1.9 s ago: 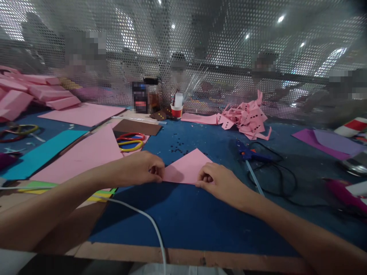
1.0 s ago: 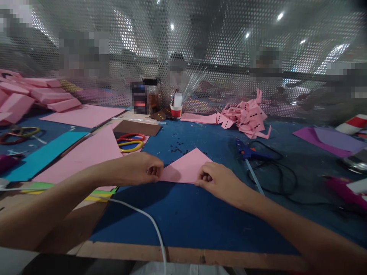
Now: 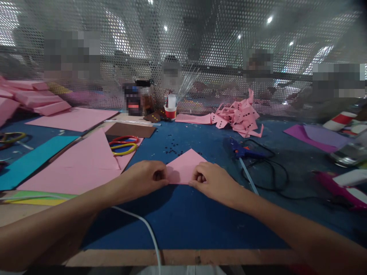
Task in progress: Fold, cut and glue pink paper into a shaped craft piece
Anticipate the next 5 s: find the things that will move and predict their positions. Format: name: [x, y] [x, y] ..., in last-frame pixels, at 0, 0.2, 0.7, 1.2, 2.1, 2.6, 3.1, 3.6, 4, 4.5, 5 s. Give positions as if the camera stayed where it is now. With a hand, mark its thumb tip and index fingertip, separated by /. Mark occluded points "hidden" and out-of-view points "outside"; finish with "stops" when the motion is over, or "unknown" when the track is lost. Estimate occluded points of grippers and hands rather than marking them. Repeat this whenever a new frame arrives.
left hand: [167, 180]/[163, 181] [167, 180]/[162, 181] [175, 178]/[164, 182] [179, 178]/[171, 182] [178, 178]/[170, 181] [178, 179]/[170, 181] [175, 178]/[168, 181] [174, 177]/[168, 181] stops
right hand: [192, 183]/[195, 183] [191, 182]/[196, 183] [190, 181]/[196, 183] [192, 180]/[196, 184] [197, 181]/[198, 183] [203, 181]/[204, 183] [207, 181]/[207, 184] [210, 182]/[210, 185] [211, 184]/[210, 185] [212, 184]/[212, 185] [216, 185]/[215, 185]

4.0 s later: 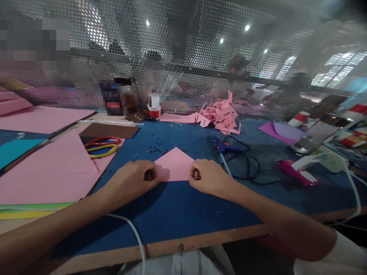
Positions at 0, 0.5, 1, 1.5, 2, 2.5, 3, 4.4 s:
left hand: [158, 176]/[151, 180] [157, 176]/[151, 180] [156, 177]/[151, 180] [152, 177]/[145, 180] [144, 178]/[140, 181] [136, 181]/[134, 181] [133, 181]/[132, 183] [130, 181]/[126, 184]
right hand: [194, 179]/[193, 180] [196, 179]/[195, 180] [199, 179]/[198, 180] [201, 179]/[202, 180] [206, 178]/[205, 180] [205, 178]/[205, 180] [208, 177]/[207, 179] [212, 176]/[213, 179]

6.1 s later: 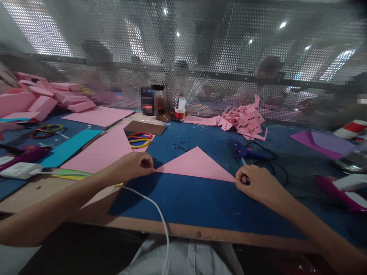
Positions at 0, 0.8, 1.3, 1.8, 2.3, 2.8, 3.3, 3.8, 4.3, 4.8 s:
left hand: [155, 168]/[151, 170] [155, 169]/[149, 168] [156, 168]/[151, 168] [164, 173]/[166, 175] [163, 175]/[164, 176] [161, 176]/[169, 172] [161, 174]/[170, 171] [172, 171]/[174, 175] [176, 171]/[177, 176] [176, 166]/[177, 170]
right hand: [240, 180]/[241, 184] [243, 181]/[242, 183] [237, 176]/[231, 175] [208, 178]/[208, 179] [210, 179]/[210, 181] [211, 180]/[207, 180] [211, 175]/[207, 178] [211, 177]/[205, 177] [212, 177]/[207, 177] [209, 175]/[205, 175]

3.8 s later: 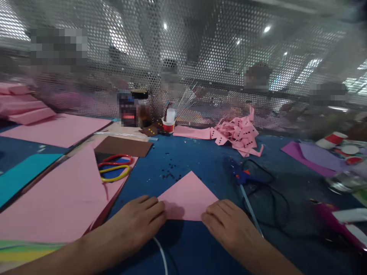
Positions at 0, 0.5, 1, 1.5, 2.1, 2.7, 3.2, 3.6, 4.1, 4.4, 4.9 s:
left hand: [160, 217]/[163, 221] [165, 215]/[166, 220] [166, 209]/[167, 215] [174, 214]/[178, 218] [172, 212]/[174, 214] [172, 213]/[173, 216] [173, 213]/[171, 217] [173, 212]/[170, 217] [172, 212]/[170, 216] [172, 212]/[168, 216] [170, 211]/[166, 212]
right hand: [209, 220]/[203, 220] [211, 219]/[205, 219] [207, 218]/[202, 217] [208, 212]/[205, 215] [209, 210]/[207, 215] [205, 217]/[206, 217] [205, 214]/[207, 217] [205, 213]/[207, 216] [197, 215]/[199, 215] [191, 215]/[193, 216] [192, 213]/[195, 215]

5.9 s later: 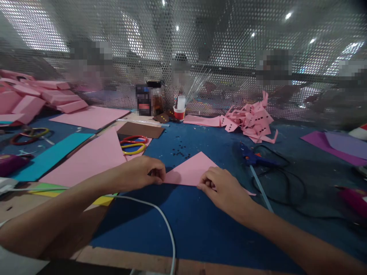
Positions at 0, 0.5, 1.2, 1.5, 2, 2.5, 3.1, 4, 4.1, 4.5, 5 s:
pink paper triangle with folded edge: [195, 172] [194, 172] [195, 173] [197, 171] [197, 171] [200, 171] [201, 172] [203, 172] stops
left hand: [160, 180]/[163, 182] [159, 179]/[160, 181] [168, 183]/[169, 182] [180, 184]/[178, 185] [180, 181]/[176, 185] [193, 183]/[189, 185] stops
right hand: [201, 185]/[203, 188] [201, 184]/[203, 188] [201, 185]/[203, 188] [199, 185]/[202, 187] [199, 185]/[202, 187] [200, 185]/[203, 186] [211, 187]/[214, 188] [231, 189]/[229, 189] [232, 189]/[231, 190] [240, 190]/[238, 191] [247, 191]/[246, 193]

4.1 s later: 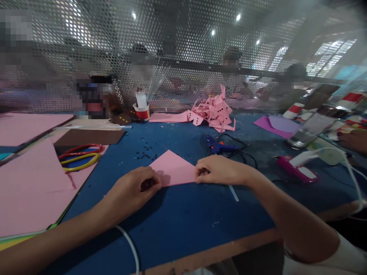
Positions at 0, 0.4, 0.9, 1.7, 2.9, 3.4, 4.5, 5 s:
pink paper triangle with folded edge: [171, 171] [172, 171] [172, 171] [171, 170] [169, 172] stops
left hand: [161, 184]/[157, 188] [162, 184]/[157, 187] [162, 183]/[157, 185] [162, 183]/[156, 188] [159, 183]/[152, 186] [147, 186]/[144, 188] [133, 192]/[129, 191] [145, 189]/[141, 190]
right hand: [199, 181]/[199, 182] [206, 180]/[205, 181] [212, 179]/[212, 180] [188, 182]/[189, 178] [184, 182]/[188, 180] stops

